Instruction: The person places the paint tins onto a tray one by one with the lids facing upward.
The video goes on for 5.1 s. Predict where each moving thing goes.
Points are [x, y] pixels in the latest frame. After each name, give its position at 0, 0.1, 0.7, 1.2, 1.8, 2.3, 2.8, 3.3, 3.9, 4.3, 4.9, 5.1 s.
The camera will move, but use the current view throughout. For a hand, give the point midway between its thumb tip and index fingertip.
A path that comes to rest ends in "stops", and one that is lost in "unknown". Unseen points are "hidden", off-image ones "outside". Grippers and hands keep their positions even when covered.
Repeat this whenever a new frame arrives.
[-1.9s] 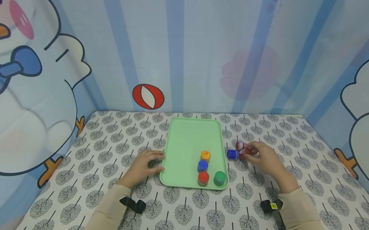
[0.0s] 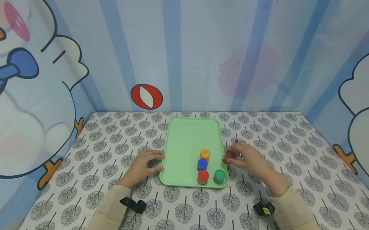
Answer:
brown paint tin: [229, 156] [227, 157] [222, 163] [220, 164] stops
right hand: [223, 153] [221, 154] [216, 159] [216, 160] [216, 161] [218, 159] [221, 156] [228, 149] [234, 146] [238, 143] stops

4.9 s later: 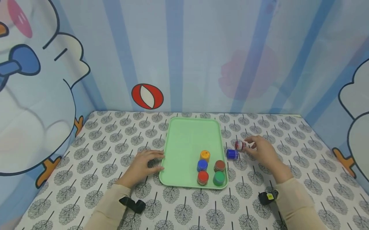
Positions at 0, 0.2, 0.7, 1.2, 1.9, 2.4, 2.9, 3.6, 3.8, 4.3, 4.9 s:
dark red paint tin: [240, 146] [240, 147] [241, 146] [241, 147] [242, 146] [244, 145] [238, 145] [229, 148] [228, 148] [222, 152] [220, 155]
right hand: [240, 142] [240, 143] [238, 144] [237, 144] [237, 143] [237, 141] [231, 142] [224, 144] [222, 145] [218, 148] [216, 151]

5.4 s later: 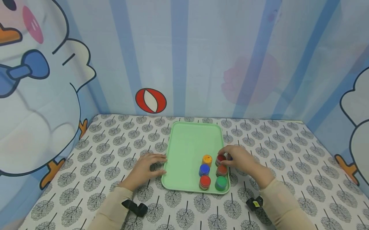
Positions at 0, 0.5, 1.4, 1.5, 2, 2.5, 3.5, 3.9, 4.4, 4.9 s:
right hand: [217, 156] [217, 156] [222, 151] [223, 151] [230, 150] [233, 151] [232, 156] stops

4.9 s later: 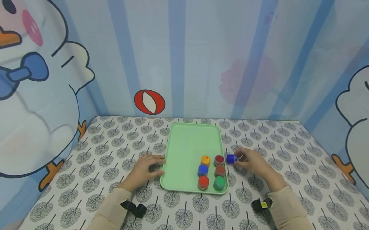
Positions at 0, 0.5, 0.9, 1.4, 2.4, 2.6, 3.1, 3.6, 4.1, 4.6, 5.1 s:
dark blue paint tin: [232, 158] [232, 158] [233, 157] [231, 154] [222, 150] [220, 150] stops
right hand: [230, 156] [230, 154] [230, 153] [228, 150] [219, 146] [216, 146] [214, 147] stops

